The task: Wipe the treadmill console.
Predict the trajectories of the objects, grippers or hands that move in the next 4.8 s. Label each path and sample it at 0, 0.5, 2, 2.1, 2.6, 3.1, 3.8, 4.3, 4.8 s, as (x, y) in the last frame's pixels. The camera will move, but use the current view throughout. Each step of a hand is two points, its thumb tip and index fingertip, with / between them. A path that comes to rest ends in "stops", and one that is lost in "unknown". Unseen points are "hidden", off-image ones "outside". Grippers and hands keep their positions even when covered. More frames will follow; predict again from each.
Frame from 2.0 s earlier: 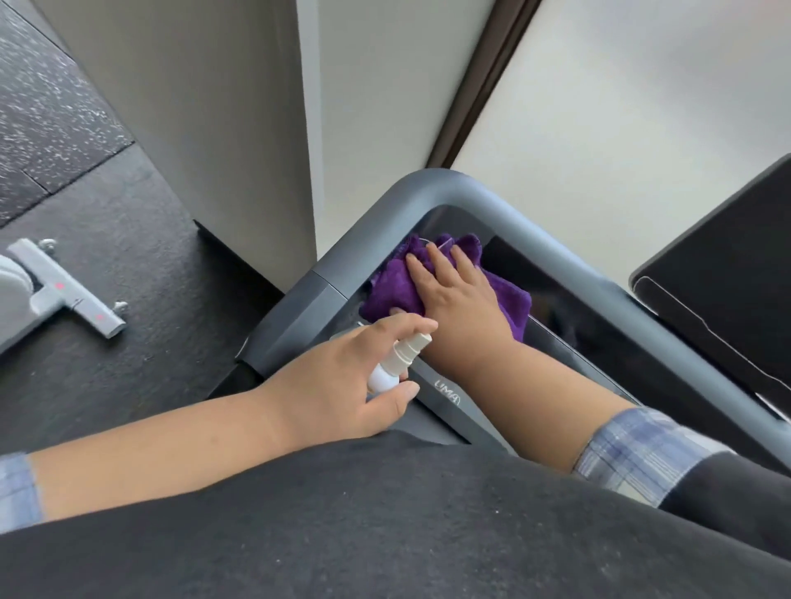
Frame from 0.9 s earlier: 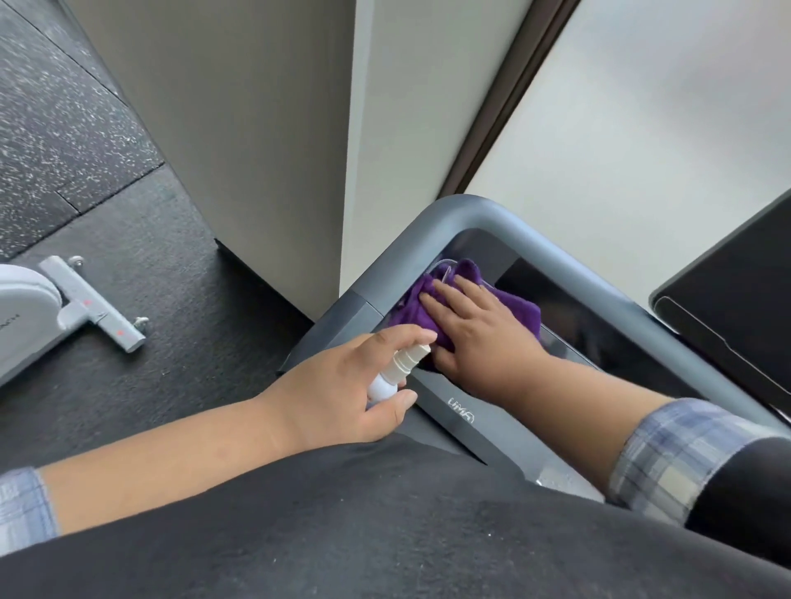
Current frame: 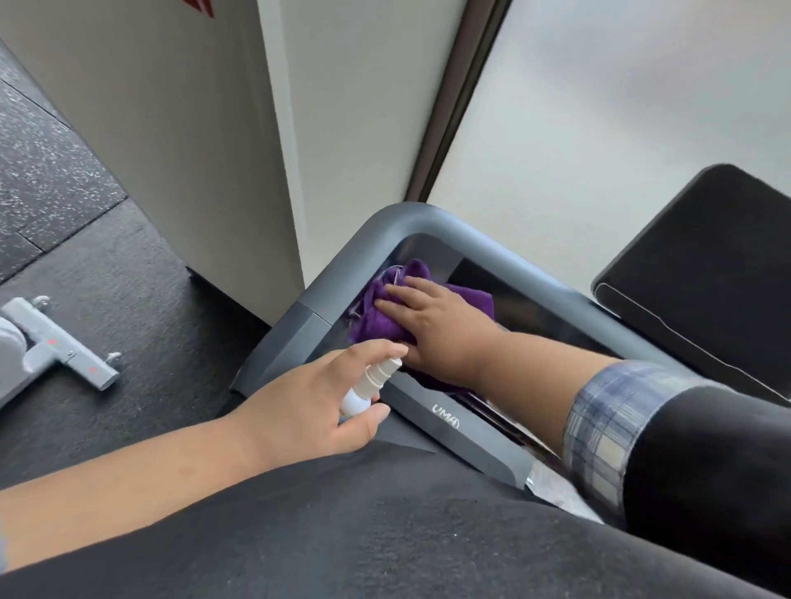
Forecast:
purple cleaning cloth: (412, 309) (410, 322) (497, 249) (462, 239) (306, 318) (392, 235) (373, 238) (318, 334) (394, 390)
small white spray bottle: (361, 394) (387, 417) (353, 387) (325, 399) (255, 438) (264, 426) (255, 431) (199, 353) (317, 282)
left hand: (389, 414)/(409, 346) (411, 430)/(435, 370) (385, 403)/(394, 335) (360, 411)/(367, 344) (293, 436)/(288, 370) (306, 432)/(302, 359) (294, 442)/(296, 363) (241, 353)/(223, 296) (321, 291)/(340, 244)
right hand: (394, 344)/(381, 299) (385, 356)/(371, 311) (477, 246)/(503, 221) (443, 236)/(465, 208) (271, 358)/(267, 320) (384, 217)/(392, 204) (364, 239)/(375, 223) (278, 376)/(277, 333) (399, 382)/(390, 344)

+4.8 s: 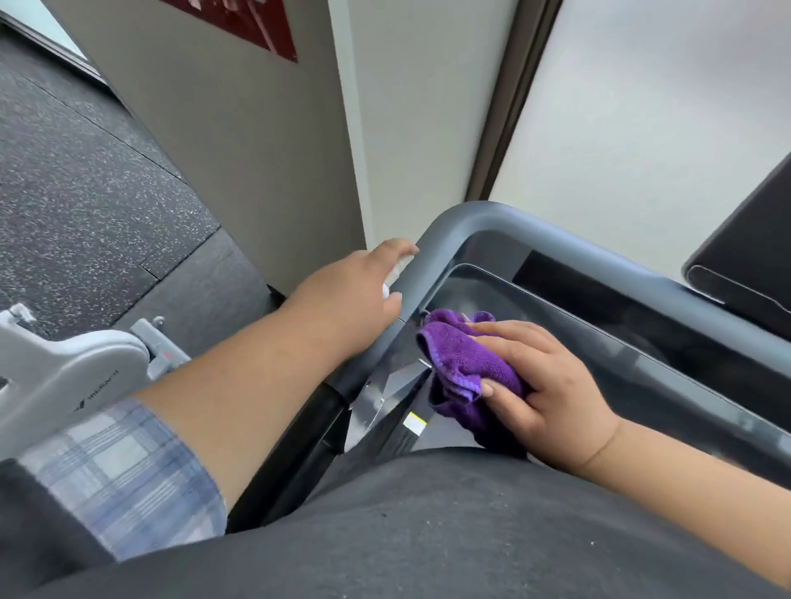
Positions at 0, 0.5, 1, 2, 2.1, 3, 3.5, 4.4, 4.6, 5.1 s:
purple cleaning cloth: (471, 377) (556, 392) (614, 397) (538, 279) (561, 237) (495, 247) (357, 340) (428, 248) (485, 247) (522, 260)
small white spray bottle: (391, 282) (446, 232) (511, 222) (377, 312) (377, 321) (389, 357) (413, 392) (401, 381) (420, 376) (425, 371)
left hand: (394, 290)/(410, 245) (438, 241)/(461, 209) (500, 234)/(525, 200) (379, 321)/(379, 278) (383, 327)/(383, 281) (412, 365)/(410, 306) (433, 397)/(440, 335) (427, 390)/(429, 325) (442, 386)/(450, 322) (446, 384)/(464, 321)
right hand: (476, 367)/(464, 335) (569, 388)/(551, 353) (631, 398)/(608, 361) (588, 226)/(569, 214) (612, 182)/(599, 171) (485, 250)/(493, 199) (372, 368)/(339, 341) (445, 265)/(424, 232) (491, 248)/(489, 213) (502, 270)/(537, 231)

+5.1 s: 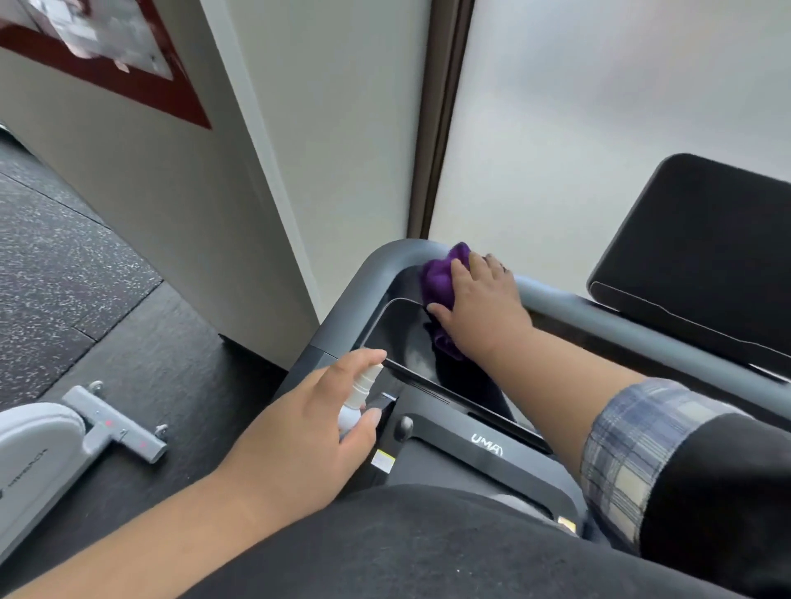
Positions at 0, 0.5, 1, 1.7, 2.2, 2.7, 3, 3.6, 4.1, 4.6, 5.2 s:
purple cleaning cloth: (447, 290) (443, 286) (561, 340) (737, 423) outside (789, 443) (752, 423) (566, 388) (577, 407) (622, 438) (713, 511)
small white spray bottle: (351, 410) (381, 406) (540, 384) (734, 457) outside (768, 486) (651, 419) (507, 317) (544, 322) hidden hidden
left hand: (373, 420)/(384, 357) (401, 426)/(424, 369) (550, 401)/(584, 349) (739, 474)/(782, 421) outside (773, 498)/outside (656, 430)/(695, 381) (517, 326)/(533, 280) (549, 318)/(573, 291) (671, 370)/(713, 346) outside
right hand: (430, 302)/(458, 263) (447, 280)/(443, 252) (569, 332)/(572, 304) (754, 417)/(753, 380) outside outside (748, 414)/(768, 385) (567, 409)/(559, 378) (567, 450)/(565, 405) (623, 504)/(622, 412) (728, 581)/(707, 487)

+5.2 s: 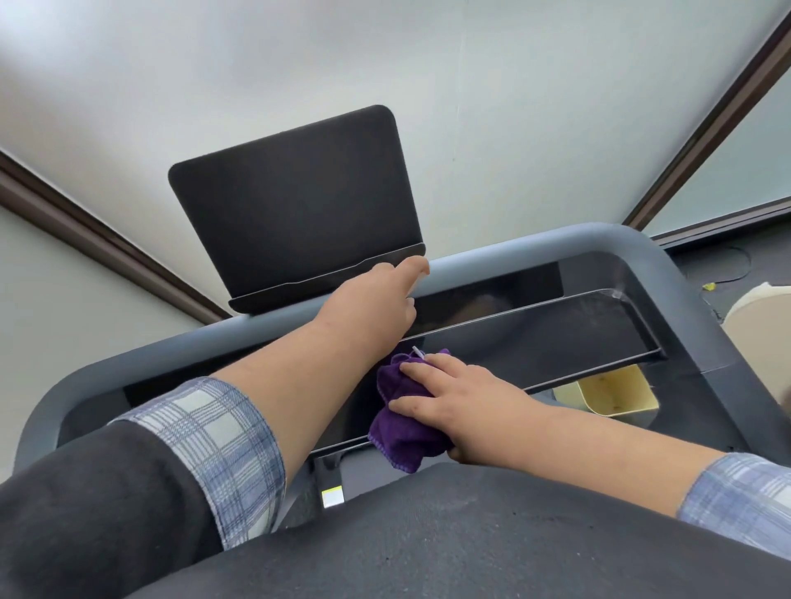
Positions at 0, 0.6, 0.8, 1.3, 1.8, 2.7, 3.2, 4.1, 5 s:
purple cleaning cloth: (409, 410) (487, 383) (524, 296) (428, 299) (382, 309) (176, 367) (222, 356) (392, 363) (734, 392)
small white spray bottle: hidden hidden (432, 296) (344, 365) (259, 394) (113, 456) (96, 467) (288, 384) (636, 416)
left hand: (406, 292)/(417, 261) (463, 274)/(471, 240) (438, 297)/(438, 250) (355, 361)/(337, 311) (274, 391)/(251, 345) (138, 452)/(110, 403) (122, 464)/(96, 410) (302, 403)/(304, 344) (632, 441)/(701, 386)
right hand: (447, 451)/(390, 399) (513, 425)/(473, 362) (537, 342)/(524, 272) (405, 331)/(383, 297) (381, 344)/(354, 318) (153, 414)/(126, 371) (199, 395)/(180, 352) (387, 385)/(398, 341) (731, 396)/(757, 346)

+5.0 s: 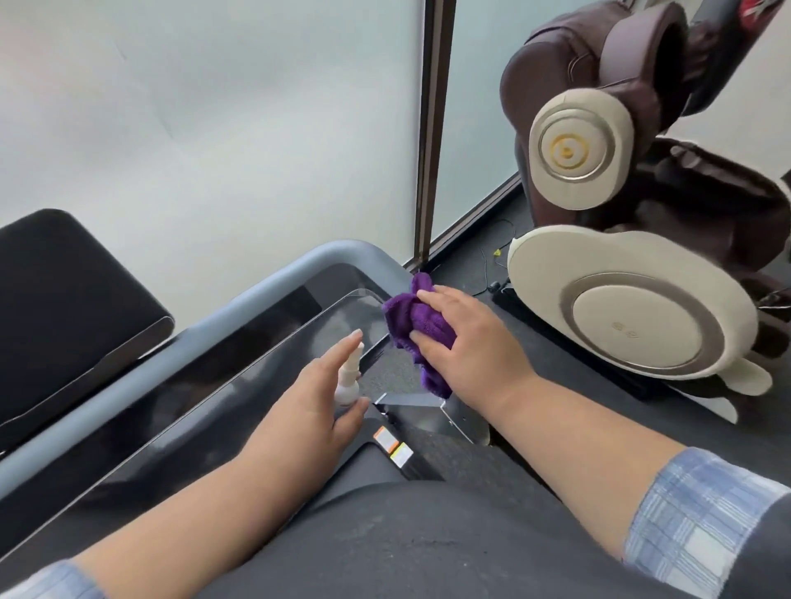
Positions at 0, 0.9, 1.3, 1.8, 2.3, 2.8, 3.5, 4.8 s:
purple cleaning cloth: (420, 331) (363, 265) (376, 275) (264, 297) (343, 262) (394, 294) (340, 266) (499, 398)
small white spray bottle: (347, 383) (338, 348) (317, 326) (262, 346) (299, 334) (313, 335) (314, 331) hidden
left hand: (367, 402)/(363, 340) (354, 365)/(345, 301) (338, 341)/(326, 281) (276, 353)/(271, 297) (311, 341)/(310, 285) (334, 351)/(331, 290) (331, 345)/(330, 283) (383, 293)/(406, 253)
right hand: (417, 335)/(420, 293) (353, 274)/(363, 241) (374, 287)/(382, 248) (258, 323)/(219, 300) (345, 269)/(340, 246) (385, 297)/(393, 262) (343, 286)/(325, 248) (506, 413)/(489, 358)

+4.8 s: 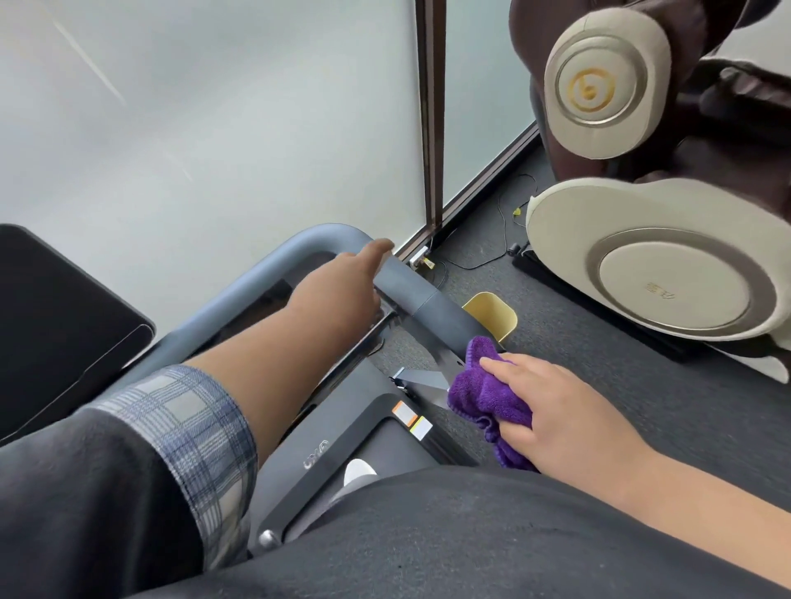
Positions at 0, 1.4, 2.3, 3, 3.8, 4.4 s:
purple cleaning cloth: (491, 400) (445, 382) (434, 342) (331, 254) (235, 297) (373, 288)
small white spray bottle: hidden hidden hidden (250, 345) (201, 358) (230, 355)
left hand: (363, 285)/(386, 238) (294, 280)/(308, 233) (309, 318)/(316, 273) (272, 350)/(248, 293) (227, 362)/(210, 307) (260, 366)/(241, 301)
right hand: (499, 417)/(479, 356) (456, 404)/(431, 344) (444, 358)/(429, 301) (317, 265)/(324, 232) (231, 330)/(195, 310) (370, 297)/(371, 260)

